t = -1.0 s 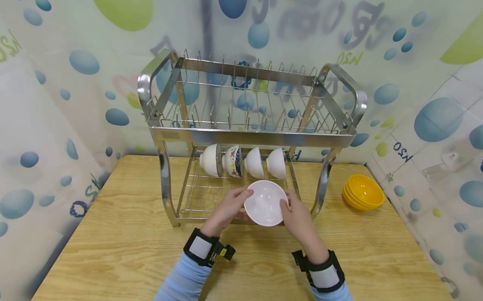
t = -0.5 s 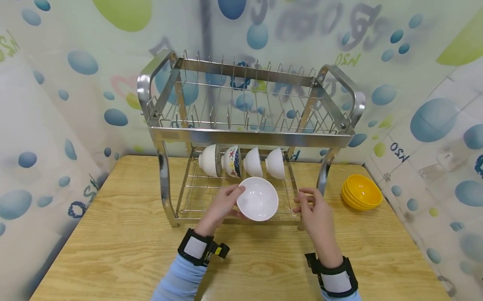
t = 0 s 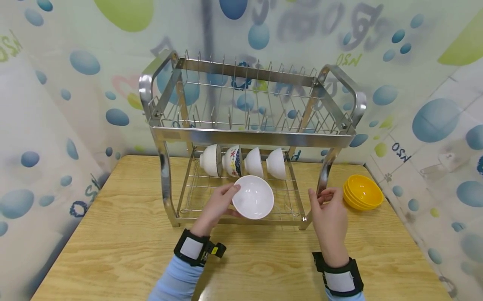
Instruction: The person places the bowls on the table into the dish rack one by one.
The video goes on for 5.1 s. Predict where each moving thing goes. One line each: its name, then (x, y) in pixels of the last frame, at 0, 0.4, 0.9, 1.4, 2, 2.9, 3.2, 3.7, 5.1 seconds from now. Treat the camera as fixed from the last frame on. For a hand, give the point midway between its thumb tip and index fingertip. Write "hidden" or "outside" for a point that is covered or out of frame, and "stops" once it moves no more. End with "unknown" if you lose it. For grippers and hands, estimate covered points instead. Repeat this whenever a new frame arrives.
plain white bowl: (253, 197) (249, 197) (240, 196) (226, 193) (209, 186) (205, 185) (205, 185) (207, 187) (210, 189)
left hand: (238, 187) (234, 186) (224, 186) (213, 183) (200, 178) (199, 182) (200, 181) (201, 182) (202, 185)

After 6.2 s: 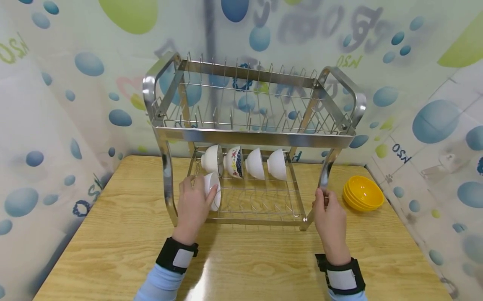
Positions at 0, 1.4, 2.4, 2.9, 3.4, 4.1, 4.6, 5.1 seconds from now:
yellow plastic bowl: (365, 191) (365, 191) hidden hidden (365, 191) (366, 191) (368, 190) (374, 185)
left hand: (204, 183) (197, 188) (196, 189) (197, 189) (198, 187) (201, 184) (206, 181) (217, 180)
right hand: (315, 192) (359, 200) unknown

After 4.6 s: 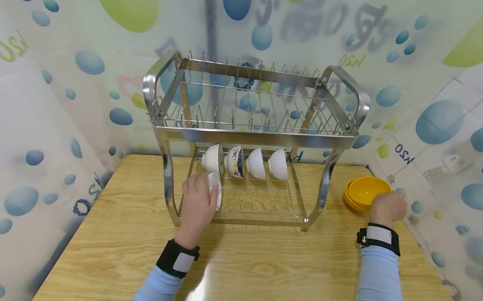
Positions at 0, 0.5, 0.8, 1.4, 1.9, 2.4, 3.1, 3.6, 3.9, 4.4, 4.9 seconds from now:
yellow plastic bowl: (370, 191) (376, 187) (376, 186) (372, 189) (371, 191) (362, 194) (328, 199) (296, 204) (289, 203) (279, 203) (271, 205)
left hand: (207, 181) (218, 180) (225, 179) (233, 179) (240, 182) (244, 183) (250, 184) stops
right hand: (389, 200) (398, 190) (400, 189) (395, 190) (391, 191) (379, 191) (342, 187) (308, 189) (299, 190) (289, 190) (281, 191)

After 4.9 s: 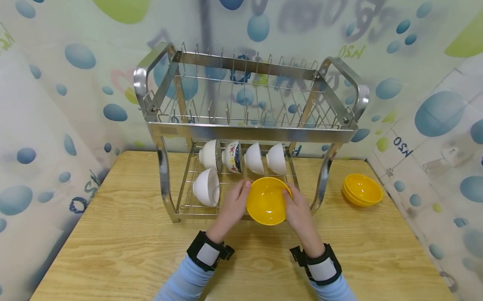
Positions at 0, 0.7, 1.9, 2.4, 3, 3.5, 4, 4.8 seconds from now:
yellow plastic bowl: (269, 201) (259, 198) (259, 201) (255, 193) (254, 191) (251, 188) (247, 184) (247, 185)
left hand: (248, 182) (245, 183) (247, 184) (240, 179) (237, 176) (233, 175) (230, 173) (233, 170)
right hand: (279, 187) (269, 184) (266, 186) (283, 179) (312, 182) (318, 188) (312, 190) (312, 190)

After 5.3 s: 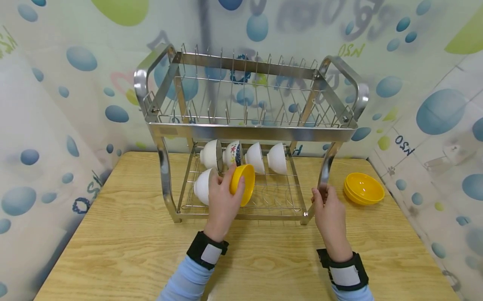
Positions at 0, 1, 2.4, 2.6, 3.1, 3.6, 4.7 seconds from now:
right hand: (313, 189) (313, 189) (312, 189) (312, 189) (313, 189) (318, 185) (367, 189)

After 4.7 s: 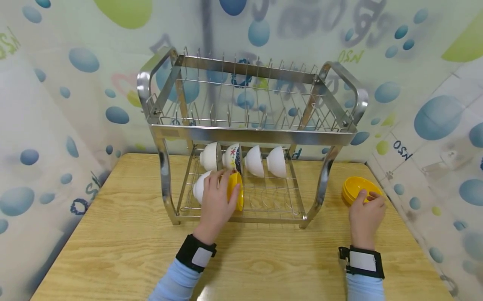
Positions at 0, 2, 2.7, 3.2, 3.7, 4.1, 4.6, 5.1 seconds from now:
left hand: (231, 178) (200, 183) (199, 182) (200, 180) (206, 178) (215, 174) (227, 174) (231, 174)

